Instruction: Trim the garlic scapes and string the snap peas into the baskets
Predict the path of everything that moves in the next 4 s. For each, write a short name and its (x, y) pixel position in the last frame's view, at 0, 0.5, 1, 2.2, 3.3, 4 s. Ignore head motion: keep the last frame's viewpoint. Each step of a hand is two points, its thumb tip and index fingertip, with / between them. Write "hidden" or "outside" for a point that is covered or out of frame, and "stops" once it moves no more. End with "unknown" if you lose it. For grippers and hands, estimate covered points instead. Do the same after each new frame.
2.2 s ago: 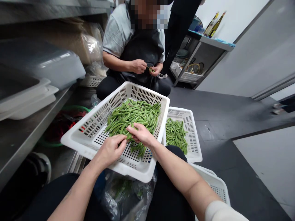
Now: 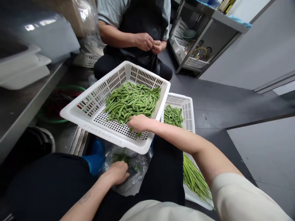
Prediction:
small bunch of snap peas: hidden hidden (120, 117) (131, 121) hidden (125, 114)
left hand: (128, 173)/(127, 177) (117, 119)/(115, 125) (116, 116)/(116, 119) (126, 116)/(121, 124) (112, 109)/(111, 114) (121, 120)/(119, 125)
right hand: (134, 128)/(132, 128) (130, 125)/(128, 126) (122, 119)/(124, 119) (121, 113)/(129, 118) (133, 125)/(134, 126) (122, 111)/(128, 112)

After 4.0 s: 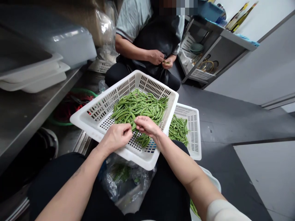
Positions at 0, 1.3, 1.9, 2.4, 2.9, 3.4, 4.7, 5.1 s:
small bunch of snap peas: (134, 125) (147, 116) (138, 122) (137, 126) (138, 130) (150, 118) (138, 123) (138, 125)
left hand: (130, 132)/(128, 137) (122, 115)/(115, 123) (124, 122)/(123, 123) (132, 132)/(130, 137) (132, 123)/(125, 131) (127, 116)/(120, 124) (134, 126)/(134, 129) (133, 127)/(134, 132)
right hand: (132, 121)/(137, 123) (140, 114)/(137, 114) (132, 120)/(138, 122) (131, 119)/(138, 122) (132, 127)/(135, 129) (143, 115)/(140, 115) (134, 115)/(139, 120) (134, 120)/(139, 122)

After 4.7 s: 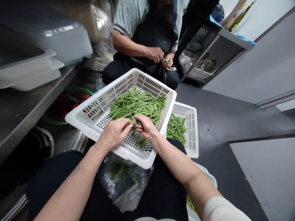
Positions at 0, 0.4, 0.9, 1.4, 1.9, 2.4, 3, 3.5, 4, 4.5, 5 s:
small bunch of snap peas: (135, 122) (135, 123) (135, 130) (138, 128) hidden hidden hidden hidden hidden hidden hidden
small bunch of snap peas: hidden hidden hidden hidden hidden hidden hidden (129, 120) (132, 119) (136, 119) (137, 119)
left hand: (131, 125)/(131, 128) (130, 126)/(131, 131) (126, 119)/(122, 125) (133, 123)/(124, 133) (129, 184)/(130, 189) (129, 191)/(126, 195) (125, 127)/(123, 128) (127, 122)/(126, 127) (122, 124)/(123, 129) (131, 123)/(125, 131) (126, 116)/(121, 123)
right hand: (131, 114)/(136, 119) (131, 119)/(136, 121) (130, 127)/(133, 132) (134, 125)/(136, 127) (180, 120)/(180, 121) (145, 143)/(142, 141) (132, 132)/(135, 132) (130, 123)/(129, 124) (139, 107)/(140, 110) (142, 102)/(136, 118) (134, 110)/(138, 115)

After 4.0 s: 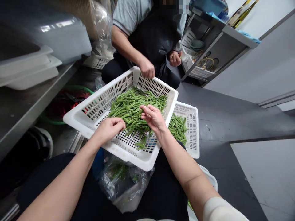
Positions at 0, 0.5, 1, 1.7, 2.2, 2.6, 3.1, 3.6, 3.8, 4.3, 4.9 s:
small bunch of snap peas: (133, 120) (137, 120) (138, 120) (139, 118) (134, 126) (140, 127) (132, 126) (133, 125) (134, 125) (135, 124) (144, 121)
left hand: (122, 125)/(123, 130) (131, 124)/(125, 133) (126, 117)/(121, 124) (125, 122)/(125, 124) (131, 131)/(126, 137) (115, 115)/(113, 120) (132, 121)/(123, 129) (114, 117)/(113, 118) (113, 121)/(113, 119) (130, 130)/(127, 136) (117, 119)/(116, 123)
right hand: (139, 108)/(141, 111) (143, 102)/(136, 118) (135, 110)/(139, 116) (137, 115)/(136, 116) (130, 118)/(129, 118) (136, 124)/(124, 115) (125, 130)/(132, 129) (128, 132)/(126, 132) (127, 134)/(128, 136) (133, 115)/(139, 119) (133, 122)/(129, 117)

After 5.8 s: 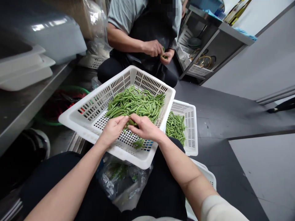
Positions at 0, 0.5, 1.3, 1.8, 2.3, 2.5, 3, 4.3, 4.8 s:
small bunch of snap peas: (131, 123) (130, 125) (129, 128) (138, 117) (138, 118) (138, 117) (138, 123) hidden hidden
green snap pea pods: hidden hidden hidden hidden hidden hidden hidden (138, 144) (135, 135)
left hand: (130, 117)/(124, 127) (110, 109)/(105, 121) (123, 128)/(124, 135) (123, 126)/(122, 132) (130, 124)/(127, 132) (130, 124)/(132, 128) (124, 118)/(123, 122) unknown
right hand: (128, 127)/(130, 125) (133, 134)/(131, 134) (130, 131)/(134, 130) (130, 119)/(136, 120) (128, 116)/(133, 117) (127, 118)/(132, 116) (133, 133)/(122, 122) (151, 129)/(147, 126) (140, 148)/(140, 146)

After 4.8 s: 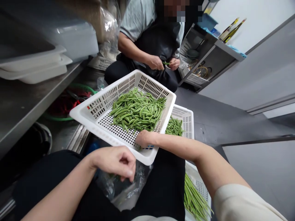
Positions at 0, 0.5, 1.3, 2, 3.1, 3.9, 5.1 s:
green snap pea pods: (141, 132) (140, 122) (137, 124) (135, 121) (140, 125) (160, 107) (141, 123)
left hand: (135, 177)/(124, 179) (133, 122)/(129, 119) (138, 122)/(135, 122) (134, 121)/(129, 122) (137, 122)/(130, 128) (143, 127)/(137, 134) (138, 124)/(135, 131)
right hand: (142, 147)/(142, 145) (134, 120)/(138, 123) (131, 131)/(136, 133) (131, 122)/(131, 121) (137, 131)/(142, 131) (157, 104)/(156, 109) (135, 126)/(135, 125)

